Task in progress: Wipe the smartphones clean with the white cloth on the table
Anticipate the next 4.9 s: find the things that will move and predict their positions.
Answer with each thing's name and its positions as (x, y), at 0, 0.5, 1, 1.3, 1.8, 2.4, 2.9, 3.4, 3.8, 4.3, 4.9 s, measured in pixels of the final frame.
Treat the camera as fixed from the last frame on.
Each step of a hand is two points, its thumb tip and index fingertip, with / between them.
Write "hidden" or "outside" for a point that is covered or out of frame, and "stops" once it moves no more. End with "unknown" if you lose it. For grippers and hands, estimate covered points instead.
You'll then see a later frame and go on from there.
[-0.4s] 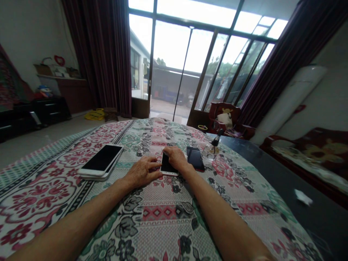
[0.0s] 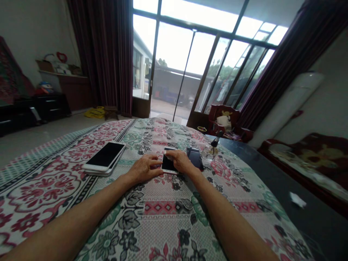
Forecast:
white cloth: hidden (165, 164) hidden hidden hidden (163, 167) (164, 170) (163, 169) (164, 169) (164, 166) (166, 149)
left hand: (162, 171)/(163, 164) (160, 171)/(164, 165) (161, 171)/(164, 164) (161, 171)/(164, 165) (161, 171)/(160, 163) (161, 171)/(159, 160) (157, 170)/(160, 164) (153, 161)/(161, 159) (162, 156)/(165, 155) stops
right hand: (173, 158)/(165, 158) (175, 172)/(163, 169) unknown

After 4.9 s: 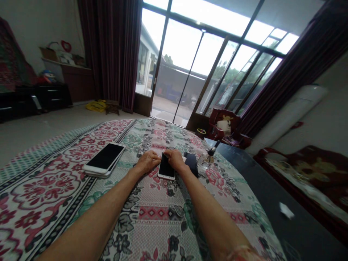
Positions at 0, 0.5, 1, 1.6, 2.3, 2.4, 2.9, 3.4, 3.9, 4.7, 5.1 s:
white cloth: (164, 154) (186, 170) (186, 171) (185, 172) (189, 164) (188, 161) (182, 163) (185, 176) (162, 175) (163, 168) (163, 175)
right hand: (169, 157)/(164, 159) (167, 167)/(159, 166) (167, 156)/(161, 157) (166, 172)/(157, 172) (173, 163)/(166, 163) (172, 160)/(166, 162) (167, 160)/(159, 158) (166, 177)/(156, 173) (170, 180)/(161, 173) (166, 167)/(162, 170) (167, 176)/(163, 179)

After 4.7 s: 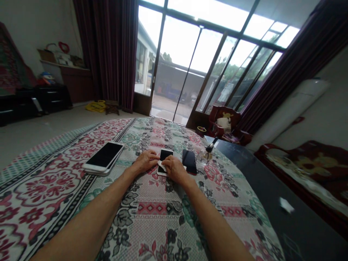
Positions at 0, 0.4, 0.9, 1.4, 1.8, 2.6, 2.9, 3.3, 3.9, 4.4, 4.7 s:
white cloth: (162, 165) (162, 172) (163, 160) (163, 151) (162, 158) (160, 173) (160, 173) (160, 173) (161, 173) (164, 171) (166, 170)
right hand: (165, 164)/(161, 167) (165, 173)/(161, 176) (167, 162)/(165, 166) (165, 151)/(164, 153) (165, 160)/(160, 161) (163, 174)/(161, 178) (163, 173)/(160, 177) (163, 174)/(160, 176) (164, 173)/(159, 175) (168, 171)/(164, 174) (169, 171)/(166, 174)

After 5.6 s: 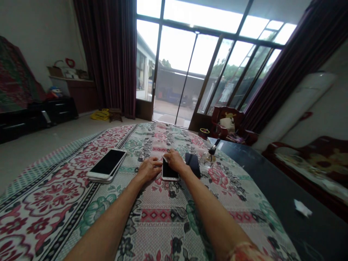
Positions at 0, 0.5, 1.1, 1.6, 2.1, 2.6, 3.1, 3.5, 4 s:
white cloth: (165, 159) (167, 171) (164, 175) (166, 168) (164, 176) (167, 170) (168, 159) (167, 164) (189, 160)
right hand: (168, 158)/(165, 160) (169, 170)/(165, 172) (168, 175)/(164, 176) (167, 168)/(164, 169) (166, 175)/(162, 177) (170, 169)/(164, 170) (169, 158)/(166, 160) (169, 165)/(165, 165) (173, 155)/(171, 157)

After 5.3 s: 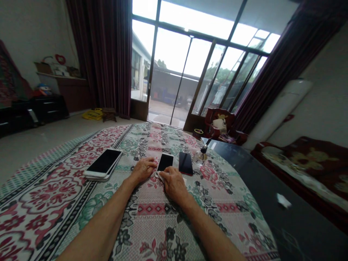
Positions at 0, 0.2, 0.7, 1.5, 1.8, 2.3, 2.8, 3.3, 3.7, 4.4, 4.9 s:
white cloth: (160, 175) (161, 178) (167, 174) (163, 169) (164, 166) (160, 177) (165, 176) (160, 177) (156, 178) (164, 170) (182, 163)
right hand: (163, 177)/(159, 176) (163, 178)/(160, 179) (172, 176)/(166, 174) (165, 168)/(163, 171) (165, 165)/(163, 168) (161, 179)/(159, 181) (167, 175)/(164, 177) (162, 177)/(160, 180) (158, 180)/(158, 183) (166, 172)/(164, 174) (168, 157)/(165, 158)

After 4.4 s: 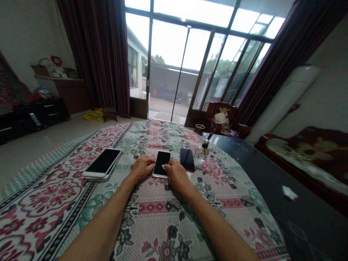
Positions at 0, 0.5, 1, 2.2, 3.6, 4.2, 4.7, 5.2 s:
white cloth: (165, 167) (183, 159) (184, 158) (182, 161) (164, 163) stops
right hand: (166, 169)/(164, 171) (169, 154)/(166, 155) (170, 154)/(167, 155) (165, 156)/(163, 157) (166, 164)/(163, 166) (165, 167)/(162, 168) (166, 163)/(164, 166) (169, 166)/(165, 169)

